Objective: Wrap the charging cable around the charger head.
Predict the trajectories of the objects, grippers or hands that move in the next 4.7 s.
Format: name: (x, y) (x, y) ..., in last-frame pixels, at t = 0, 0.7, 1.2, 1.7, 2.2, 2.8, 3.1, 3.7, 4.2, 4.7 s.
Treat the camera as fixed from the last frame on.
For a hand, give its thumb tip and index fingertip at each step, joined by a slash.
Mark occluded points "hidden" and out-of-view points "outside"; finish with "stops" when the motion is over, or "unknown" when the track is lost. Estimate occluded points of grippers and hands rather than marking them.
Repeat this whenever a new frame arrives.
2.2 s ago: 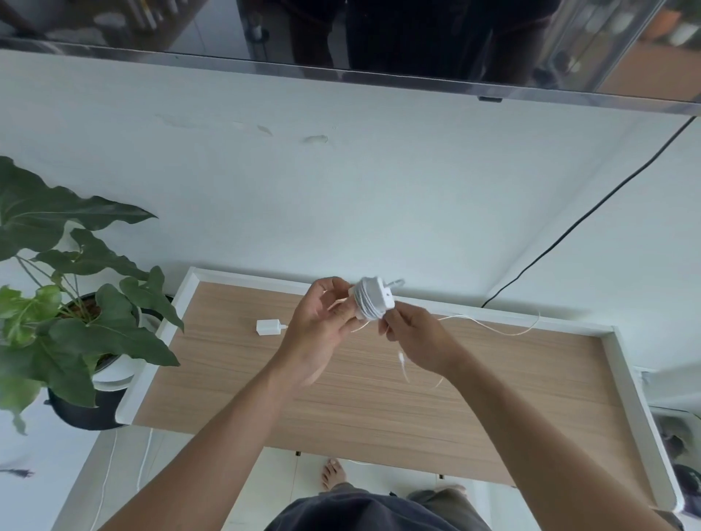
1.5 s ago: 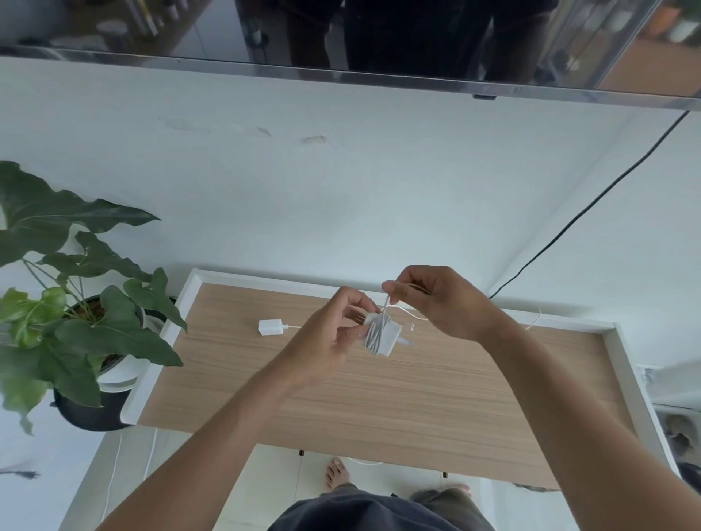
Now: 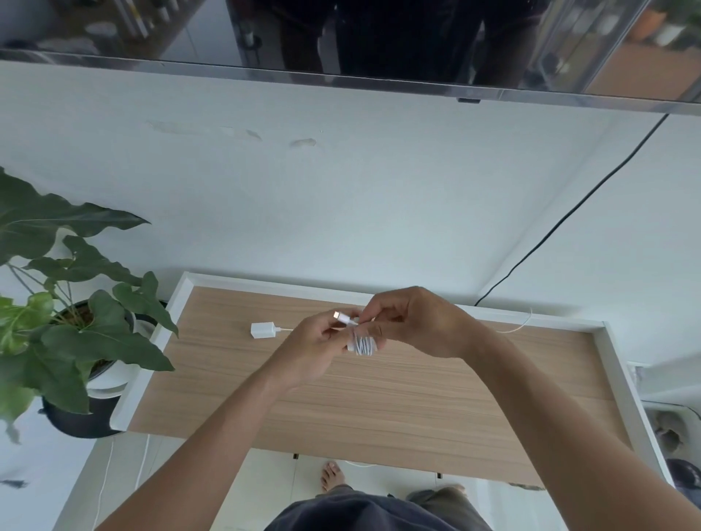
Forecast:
white charger with cable: (361, 340) (369, 336) (363, 332) (362, 332) (367, 327) (364, 324) (366, 324) (357, 327) (354, 323) (358, 315)
left hand: (353, 330)/(366, 318) (359, 346)/(371, 303) (349, 345)/(362, 314) (347, 342)/(362, 316) (353, 334)/(366, 310) (350, 330)/(364, 306) (352, 327)/(364, 305) (343, 339)/(359, 313) (343, 334)/(352, 306) (345, 320)/(350, 295)
right hand: (364, 325)/(367, 329) (380, 307)/(387, 314) (390, 313)/(380, 318) (388, 316)/(376, 319) (390, 312)/(383, 317) (391, 310)/(383, 310) (389, 312)/(378, 319) (380, 318)/(371, 323) (375, 313)/(371, 322) (379, 303)/(377, 308)

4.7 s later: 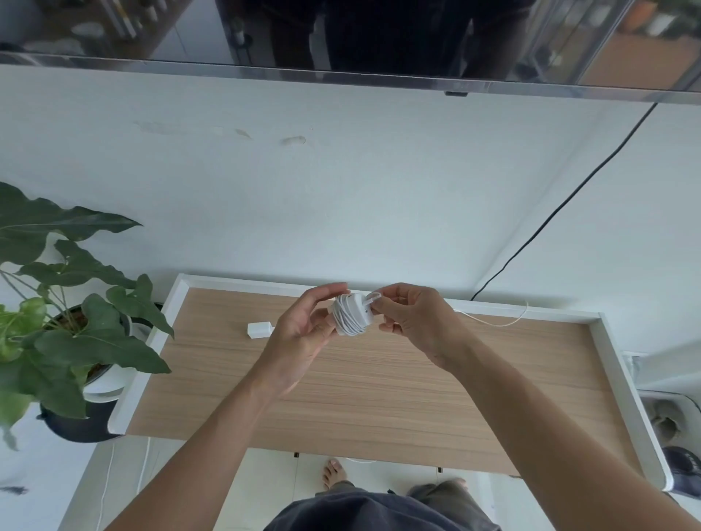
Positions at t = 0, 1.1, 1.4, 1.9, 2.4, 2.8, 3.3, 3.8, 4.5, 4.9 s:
white charger with cable: (352, 313) (352, 309) (352, 309) (349, 307) (345, 317) (345, 315) (350, 320) (357, 323) stops
left hand: (339, 319)/(344, 293) (339, 317)/(348, 289) (341, 317)/(351, 288) (338, 317)/(345, 285) (337, 327)/(345, 294) (338, 328)/(347, 293) (338, 327)/(349, 289) (344, 328)/(356, 312) (342, 330)/(351, 309) (343, 334)/(351, 311)
right hand: (372, 300)/(371, 305) (372, 287)/(369, 298) (377, 291)/(374, 299) (374, 297)/(374, 308) (372, 312)/(371, 320) (370, 301)/(370, 314) (373, 298)/(378, 305) (374, 300)/(381, 311) (380, 308)/(376, 312) (379, 307)/(372, 314)

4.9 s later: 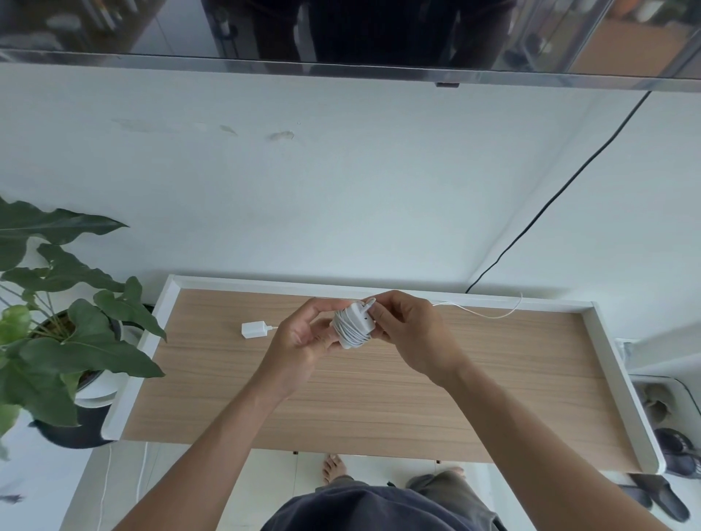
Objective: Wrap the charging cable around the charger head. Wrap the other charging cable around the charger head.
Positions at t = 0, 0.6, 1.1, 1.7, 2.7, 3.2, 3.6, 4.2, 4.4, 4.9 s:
white charger with cable: (354, 325) (351, 326) (345, 323) (334, 341) (282, 378) stops
white charger with cable: (254, 330) (254, 330) (254, 330) (254, 330) (254, 330) (259, 333) (293, 318) (333, 291) (338, 283) (347, 288)
left hand: (338, 334)/(345, 310) (340, 333)/(346, 307) (338, 340)/(342, 307) (325, 346)/(329, 328) (248, 375)/(254, 366) (253, 341)/(258, 327) (288, 320)/(289, 313) (332, 293)/(332, 296) (337, 283)/(336, 282) (349, 293)/(346, 295)
right hand: (374, 305)/(367, 313) (373, 307)/(375, 316) (370, 322)/(356, 314) (359, 346)/(348, 337) (294, 355)/(292, 348) (325, 352)/(331, 331) (328, 328)/(335, 319) (363, 296)/(359, 287) (371, 285)/(364, 288) (354, 307)/(355, 307)

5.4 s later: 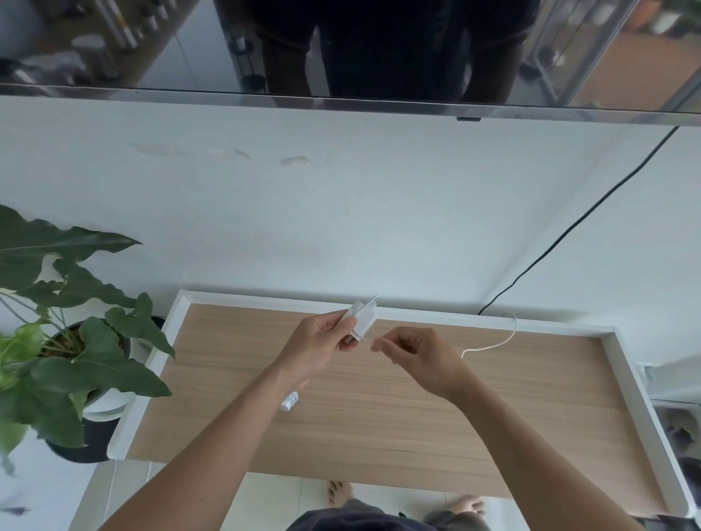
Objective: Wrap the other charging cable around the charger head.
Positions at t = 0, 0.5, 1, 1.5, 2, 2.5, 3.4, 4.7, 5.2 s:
white charger with cable: (360, 320) (392, 373) (387, 368) (391, 335) (403, 383) (375, 350) (403, 377) (399, 384) (375, 342)
left hand: (354, 318)/(366, 320) (384, 367)/(401, 358) (380, 362)/(380, 352) (379, 328)/(387, 329) (395, 367)/(404, 364) (376, 341)/(375, 345) (392, 366)/(408, 356) (388, 364)/(395, 366) (363, 330)/(364, 341)
right hand: (379, 341)/(379, 353) (401, 359)/(430, 369) (401, 323)/(401, 353) (390, 364)/(407, 394) (417, 351)/(428, 369) (389, 349)/(388, 373) (406, 368)/(415, 381) (410, 360)/(432, 381) (396, 349)/(400, 378)

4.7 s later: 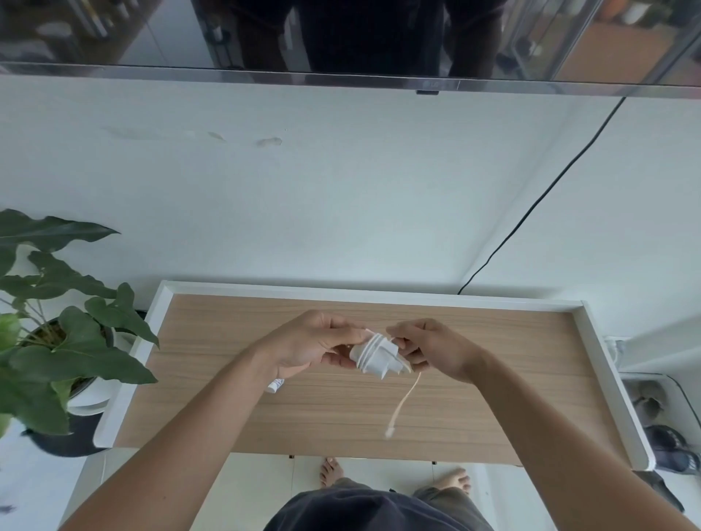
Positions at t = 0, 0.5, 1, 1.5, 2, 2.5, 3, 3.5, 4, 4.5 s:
white charger with cable: (377, 355) (353, 316) (361, 322) (362, 351) (353, 333) (359, 335) (354, 319) (349, 306) (346, 308) (343, 309)
left hand: (366, 335)/(373, 338) (342, 306)/(343, 316) (345, 311)/(359, 317) (354, 337)/(357, 338) (346, 319)/(344, 319) (353, 321)/(352, 318) (344, 308)/(344, 309) (338, 294)/(337, 295) (336, 297)/(334, 299) (336, 299)/(332, 302)
right hand: (387, 332)/(408, 350) (373, 321)/(377, 348) (374, 343)/(384, 365) (394, 323)/(381, 327) (395, 327)/(387, 328) (386, 315)/(383, 324) (382, 316)/(379, 321) (380, 313)/(373, 307) (371, 313)/(368, 313) (364, 317)/(364, 319)

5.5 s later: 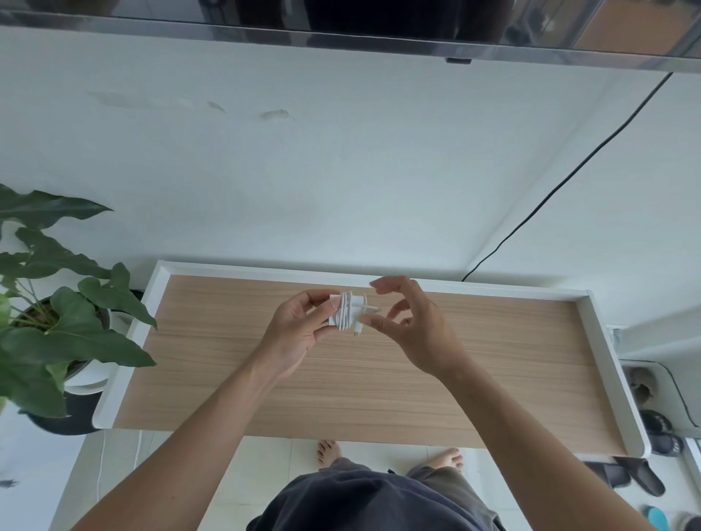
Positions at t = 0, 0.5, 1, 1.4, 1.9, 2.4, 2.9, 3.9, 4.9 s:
white charger with cable: (348, 311) (346, 316) (354, 327) (357, 323) (344, 338) (335, 352) (330, 341) (303, 314) (342, 356)
left hand: (336, 302)/(338, 297) (337, 304)/(342, 300) (344, 314)/(353, 311) (347, 313)/(352, 310) (330, 336)/(331, 332) (320, 352)/(324, 345) (314, 344)/(323, 330) (291, 322)/(292, 312) (331, 349)/(336, 328)
right hand: (365, 315)/(376, 293) (359, 322)/(358, 299) (367, 318)/(371, 312) (362, 321)/(365, 310) (363, 333)/(358, 328) (351, 352)/(351, 345) (352, 330)/(352, 331) (351, 340)/(354, 339) (352, 317)/(352, 323)

